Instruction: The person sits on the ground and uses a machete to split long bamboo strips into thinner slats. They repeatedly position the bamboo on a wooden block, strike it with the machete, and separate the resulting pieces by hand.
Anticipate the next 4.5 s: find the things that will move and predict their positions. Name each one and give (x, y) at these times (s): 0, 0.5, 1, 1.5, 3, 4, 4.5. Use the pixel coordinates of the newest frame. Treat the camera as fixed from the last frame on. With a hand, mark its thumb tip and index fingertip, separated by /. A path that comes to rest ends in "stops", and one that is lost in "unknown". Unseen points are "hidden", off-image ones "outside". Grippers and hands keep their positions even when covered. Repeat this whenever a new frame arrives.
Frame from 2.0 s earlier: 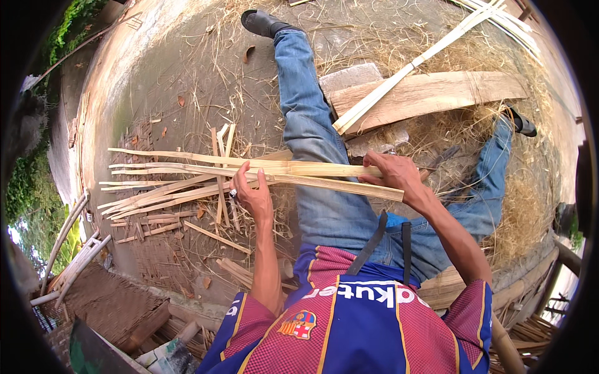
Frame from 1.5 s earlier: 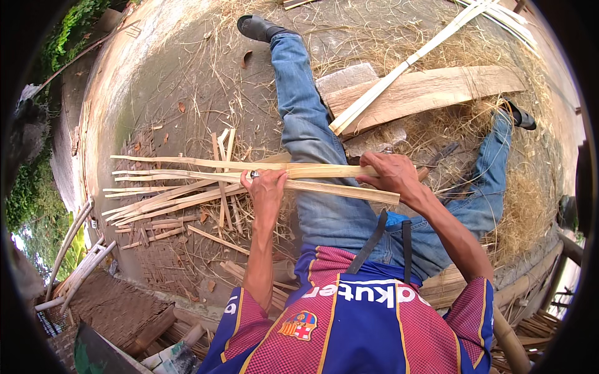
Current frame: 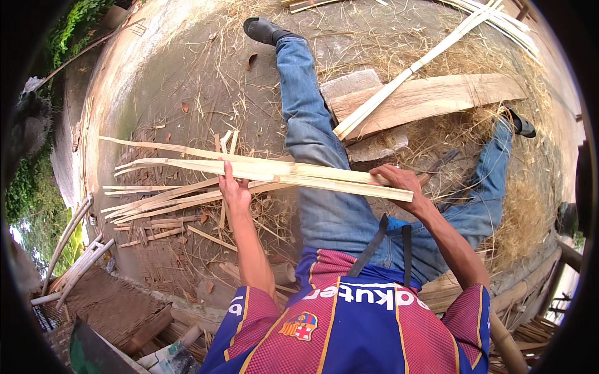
bunch of long bamboo slats: (273, 171) (273, 179) (255, 179) (271, 183) (392, 120) (393, 149) (438, 133)
left hand: (225, 163)/(221, 159) (229, 172)/(230, 167) (231, 176)/(231, 167) (255, 174)/(257, 170) (420, 112)/(418, 111) (227, 155)/(250, 144) (218, 166)/(228, 164)
right hand: (377, 187)/(374, 175) (369, 188)/(374, 178) (386, 188)/(393, 171) (417, 165)/(423, 159) (379, 160)/(382, 147) (529, 157)/(519, 156) (525, 114)/(511, 113)

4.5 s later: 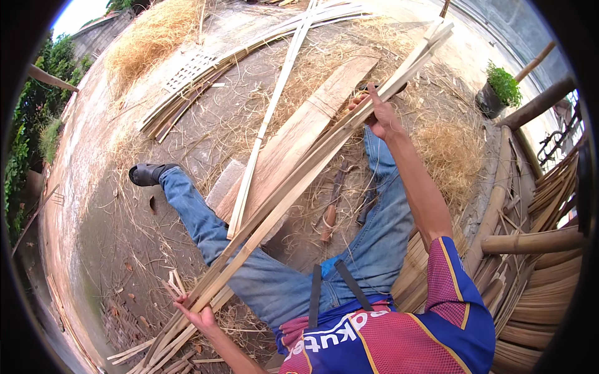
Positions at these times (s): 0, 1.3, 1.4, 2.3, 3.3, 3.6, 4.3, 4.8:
bunch of long bamboo slats: (301, 178) (301, 177) (301, 175) (288, 183) stops
machete with wooden handle: (334, 199) (334, 199) (334, 199) (334, 204) (329, 176) (316, 193) (311, 198) (319, 168)
left hand: (173, 303)/(179, 298) (272, 252)/(258, 239) (275, 252)/(263, 242) (249, 262)/(242, 251) (272, 236)/(277, 255) (270, 238)/(274, 258) (267, 243)/(270, 263) (265, 250)/(268, 268)
right hand: (371, 85)/(362, 96) (306, 160)/(298, 170) (304, 163)/(300, 174) (329, 196)/(335, 199) (336, 192)/(350, 196) (322, 204)/(340, 202) (319, 202)/(338, 201) (325, 182)/(343, 186)

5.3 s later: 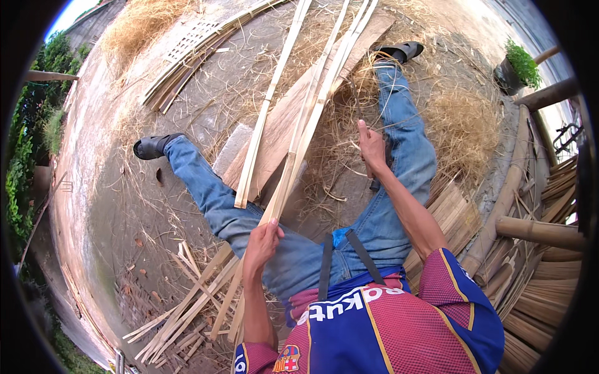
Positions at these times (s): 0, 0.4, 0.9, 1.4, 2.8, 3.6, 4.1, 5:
bunch of long bamboo slats: (298, 150) (303, 150) (307, 152) (306, 152) (285, 192) (302, 160) (298, 157) (307, 148)
machete with wooden handle: (365, 145) (334, 158) stops
left hand: (274, 220)/(281, 238) (293, 217)/(295, 222) (303, 216)/(305, 221) (303, 214)/(301, 212) (225, 320)/(212, 321) (248, 260)/(260, 253) (249, 268)/(257, 263) (256, 263)/(253, 257)
right hand: (360, 122)/(363, 144) (338, 146)/(343, 146) (326, 168)/(331, 172) (371, 156)/(367, 147) (307, 152)/(311, 162) (314, 123)/(318, 125) (301, 118)/(315, 118) (310, 137)/(311, 141)

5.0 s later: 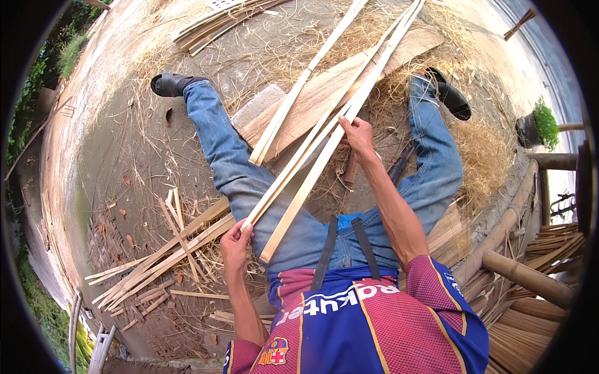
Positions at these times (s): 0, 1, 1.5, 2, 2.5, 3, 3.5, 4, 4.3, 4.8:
bunch of long bamboo slats: (337, 126) (347, 119) (337, 126) (338, 120) (352, 107) (342, 117) stops
right hand: (341, 117)/(340, 121) (360, 115)/(346, 120) (344, 120)/(342, 124) (340, 116)/(338, 120) (345, 110)/(343, 114) (340, 117)/(343, 125) (339, 118)/(336, 122) (344, 119)/(341, 121) (344, 118)/(342, 122) (337, 117)/(338, 124)

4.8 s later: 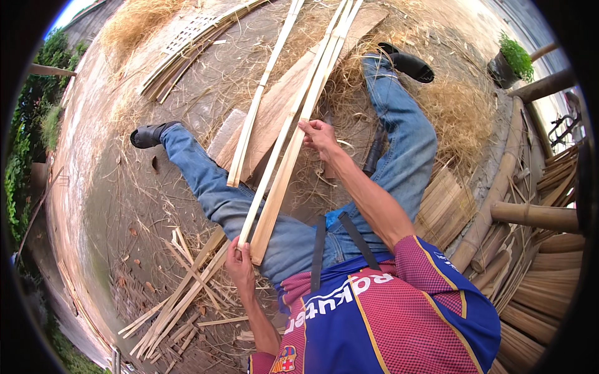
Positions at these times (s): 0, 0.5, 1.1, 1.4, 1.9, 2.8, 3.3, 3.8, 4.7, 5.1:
left hand: (246, 245)/(241, 238) (248, 244)/(243, 237) (251, 246)/(245, 238) (253, 247)/(247, 240) (257, 256)/(247, 246) (263, 257)/(253, 244) (269, 240)/(252, 223) (283, 205)/(276, 192) (281, 207)/(273, 199) (281, 206)/(273, 197)
right hand: (299, 121)/(303, 127) (313, 111)/(307, 123) (313, 114)/(311, 128) (309, 120)/(317, 132) (306, 119)/(302, 121) (304, 116)/(301, 118) (309, 116)/(306, 118) (304, 136)/(303, 143) (302, 128)/(302, 124) (299, 104)/(303, 104)

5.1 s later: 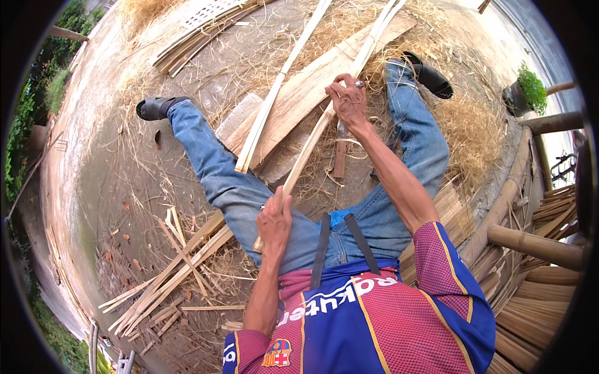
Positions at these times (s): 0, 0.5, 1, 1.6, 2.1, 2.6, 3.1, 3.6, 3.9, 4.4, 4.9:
bunch of long bamboo slats: (329, 112) (333, 109) (337, 95) (335, 85) (354, 81) (339, 89) (335, 107) (333, 119) (331, 119) (321, 116) (327, 110)
thin curled bamboo shaving: (358, 143) (358, 143) (358, 143) (358, 143) (358, 143) (358, 143) (358, 143) (358, 143) (358, 143) (350, 149) (376, 113)
left hand: (288, 198)/(280, 187) (288, 196)/(280, 185) (276, 220)/(269, 209) (261, 226)/(251, 212) (268, 218)/(259, 204) (264, 219)/(255, 207) (281, 211)/(266, 192) (294, 183)/(285, 184) (293, 182)/(285, 183) (283, 174)/(275, 177) (285, 172)/(277, 175)
right hand: (320, 97)/(324, 99) (312, 110)/(317, 113) (342, 74)/(332, 83) (339, 71)/(326, 75) (357, 73)/(343, 72) (335, 87)/(322, 90) (339, 94)/(329, 100) (340, 100)/(330, 106) (371, 115)/(363, 121) (349, 137)/(352, 146) (399, 111)/(389, 112)

